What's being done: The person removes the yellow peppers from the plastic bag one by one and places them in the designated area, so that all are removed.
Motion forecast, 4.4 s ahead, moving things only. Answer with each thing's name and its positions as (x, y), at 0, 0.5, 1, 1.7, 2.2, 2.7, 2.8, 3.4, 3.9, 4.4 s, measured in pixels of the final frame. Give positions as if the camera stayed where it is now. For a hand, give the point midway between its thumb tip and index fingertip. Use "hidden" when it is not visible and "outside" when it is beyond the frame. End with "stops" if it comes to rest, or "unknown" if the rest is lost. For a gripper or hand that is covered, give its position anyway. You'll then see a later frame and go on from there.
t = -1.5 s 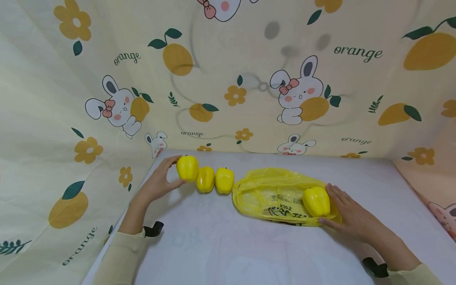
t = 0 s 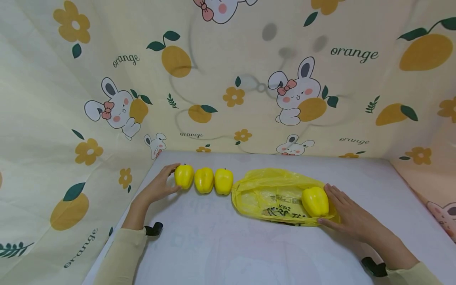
left hand: (186, 176) (186, 178) (187, 178) (187, 178) (188, 177) (195, 172) (198, 172) (217, 174) (235, 176) (247, 179)

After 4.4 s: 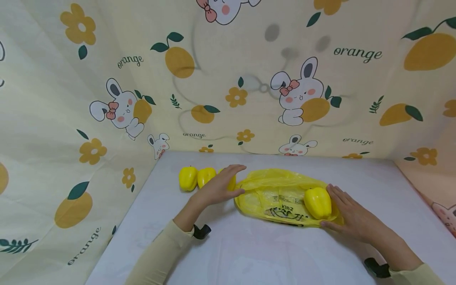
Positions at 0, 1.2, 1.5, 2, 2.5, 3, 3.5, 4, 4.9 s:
left hand: (250, 180) (279, 187) (284, 189) (296, 193) (306, 198) (312, 200) stops

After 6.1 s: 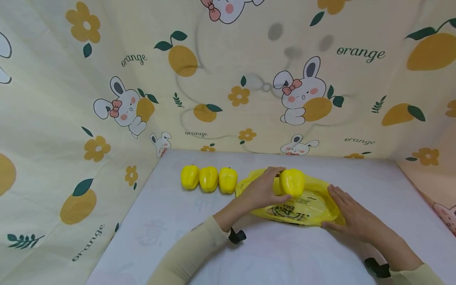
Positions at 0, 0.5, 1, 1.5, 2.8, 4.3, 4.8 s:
yellow bell pepper: (292, 183) (270, 175) (253, 173) (239, 170) (204, 161) (178, 164) (173, 165)
left hand: (292, 183) (270, 176) (253, 174) (240, 171) (205, 164) (178, 164) (172, 164)

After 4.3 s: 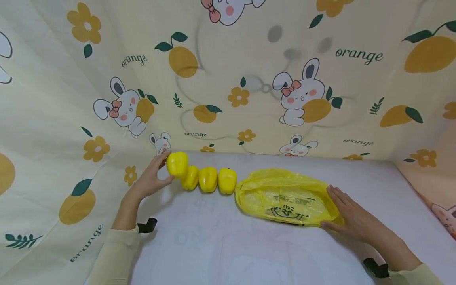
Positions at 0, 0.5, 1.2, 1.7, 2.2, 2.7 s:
yellow bell pepper: (177, 164) (172, 166) (170, 169) (169, 173) stops
left hand: (177, 164) (172, 165) (170, 169) (170, 173) stops

